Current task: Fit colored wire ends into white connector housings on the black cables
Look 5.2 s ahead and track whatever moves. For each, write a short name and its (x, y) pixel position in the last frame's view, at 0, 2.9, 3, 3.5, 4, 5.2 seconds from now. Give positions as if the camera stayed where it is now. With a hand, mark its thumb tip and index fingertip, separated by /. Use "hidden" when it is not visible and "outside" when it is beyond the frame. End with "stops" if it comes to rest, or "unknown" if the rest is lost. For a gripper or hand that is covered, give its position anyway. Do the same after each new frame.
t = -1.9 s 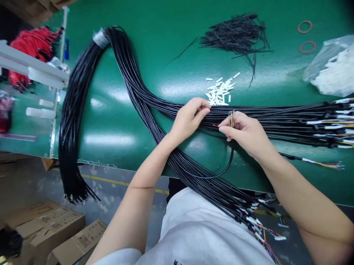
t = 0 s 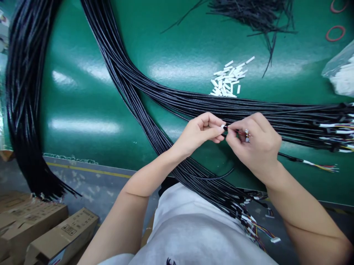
black cable with colored wire ends: (230, 172) (231, 158) (230, 159) (229, 164) (231, 162) (228, 171)
white connector housing: (223, 127) hidden hidden (216, 127) (218, 130) (219, 134)
left hand: (231, 129)/(222, 125) (216, 124)/(212, 128) (216, 126)/(215, 126) (217, 128)/(217, 129) (220, 127)/(218, 130) (225, 136)/(219, 132)
right hand: (236, 127)/(230, 133) (225, 125)/(224, 127) (225, 127)/(226, 125) (233, 122)/(229, 121) (230, 127)/(234, 126) (230, 137)/(230, 141)

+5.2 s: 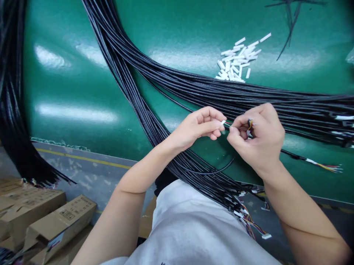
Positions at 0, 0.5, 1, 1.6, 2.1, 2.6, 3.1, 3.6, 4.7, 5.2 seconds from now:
black cable with colored wire ends: (230, 163) (230, 163) (231, 159) (234, 156) (236, 158) (230, 162) (233, 160) (234, 154) (231, 161) (231, 162)
white connector housing: (223, 122) (223, 124) (219, 118) (217, 118) hidden hidden hidden (221, 119) (224, 125) (224, 129)
left hand: (230, 123)/(223, 120) (232, 130)/(222, 122) (226, 122)/(224, 115) (220, 121)/(221, 116) (227, 122)/(224, 120) (234, 115)/(222, 122) (232, 113)/(219, 121) (233, 111)/(218, 119) (232, 129)/(226, 121) (234, 132)/(225, 127)
right hand: (234, 126)/(234, 131) (234, 126)/(233, 130) (234, 123)/(234, 121) (245, 111)/(241, 114) (233, 121)/(238, 123) (226, 128)/(234, 133) (226, 131)/(230, 126) (244, 115)/(247, 117) (233, 127)/(232, 130) (231, 128)/(230, 131)

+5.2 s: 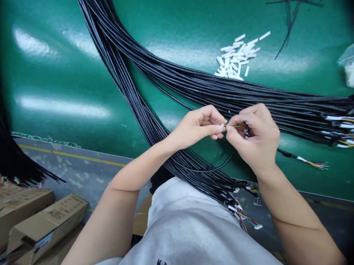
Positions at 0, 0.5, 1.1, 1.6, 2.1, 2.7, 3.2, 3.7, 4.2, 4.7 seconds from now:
black cable with colored wire ends: (228, 159) (233, 152) (232, 151) (231, 156) (225, 161) (229, 159) (229, 159) (230, 159) (232, 152) (233, 151)
white connector housing: (222, 127) (217, 116) (216, 116) (218, 118) (219, 116) (222, 121) (221, 122) (222, 123) (215, 112) (216, 113)
left hand: (232, 130)/(223, 124) (222, 118)/(222, 114) (220, 117)/(220, 113) (223, 119)/(223, 116) (227, 119)/(225, 114) (232, 124)/(225, 119) (227, 125)/(223, 120) (233, 131)/(224, 122) (221, 115)/(218, 110) (221, 115)/(218, 111)
right hand: (229, 126)/(228, 129) (244, 109)/(246, 111) (243, 108)/(246, 113) (232, 118)/(236, 120) (230, 127)/(231, 131) (234, 125)/(234, 129) (232, 125)/(232, 130) (233, 125)/(230, 130) (243, 110)/(244, 115) (241, 112)/(239, 114)

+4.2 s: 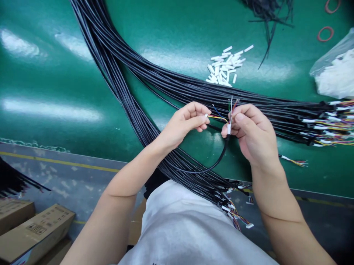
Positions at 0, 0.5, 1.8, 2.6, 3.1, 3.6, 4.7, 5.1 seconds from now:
black cable with colored wire ends: (223, 152) (224, 152) (224, 157) (223, 159) (222, 156) (220, 163) stops
white connector housing: (206, 116) (207, 117) (204, 125) (210, 124) (216, 117) (217, 115) (215, 125) (216, 129)
left hand: (212, 118)/(209, 114) (212, 119)/(210, 115) (214, 114)/(210, 121) (225, 122)/(214, 125) (219, 120)/(211, 124) (216, 127)/(216, 124) (222, 129)/(216, 123) (225, 133)/(216, 126)
right hand: (232, 114)/(233, 118) (230, 115)/(229, 118) (226, 120)/(227, 125) (230, 117)/(223, 125) (223, 126)/(227, 124) (220, 125)/(219, 127) (224, 128)/(222, 131) (219, 128)/(221, 132)

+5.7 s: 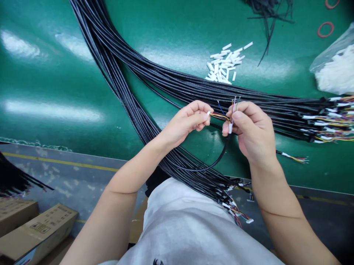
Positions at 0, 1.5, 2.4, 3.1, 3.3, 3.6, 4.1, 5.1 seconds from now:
black cable with colored wire ends: (223, 151) (223, 154) (222, 156) (222, 156) (221, 157) (219, 160) (219, 160) (224, 151)
white connector housing: (209, 113) (211, 116) hidden hidden hidden hidden (214, 119) (209, 115)
left hand: (215, 115)/(210, 113) (218, 116)/(212, 114) (217, 117)/(214, 115) (225, 125)/(218, 126) (224, 121)/(213, 125) (224, 124)/(215, 123) (219, 122)/(216, 117) (215, 116)/(209, 112)
right hand: (233, 109)/(231, 115) (222, 119)/(227, 122) (229, 115)/(234, 121) (220, 127)/(226, 131) (216, 129)/(222, 126) (221, 124)/(222, 127) (222, 125)/(221, 129) (232, 112)/(233, 117)

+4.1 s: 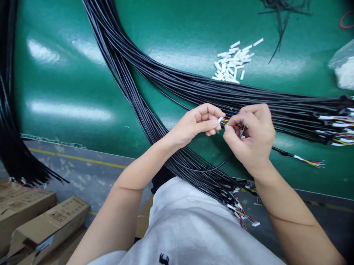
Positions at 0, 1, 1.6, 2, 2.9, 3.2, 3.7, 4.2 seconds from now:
black cable with colored wire ends: (225, 160) (230, 152) (230, 154) (227, 157) (226, 160) (226, 162) (225, 164) (224, 164)
white connector housing: (220, 119) (215, 115) (214, 116) (216, 117) (220, 120) (220, 121) (219, 126) (220, 131)
left hand: (226, 122)/(222, 117) (222, 116)/(216, 112) (219, 118)/(216, 113) (222, 119)/(218, 114) (227, 126)/(221, 117) (227, 127)/(219, 118) (229, 134)/(217, 122) (234, 124)/(221, 122)
right hand: (229, 125)/(227, 129) (240, 112)/(240, 117) (230, 120)/(233, 111) (227, 122)/(231, 122) (229, 125)/(227, 129) (229, 125)/(226, 131) (225, 128)/(224, 132) (224, 128)/(227, 133)

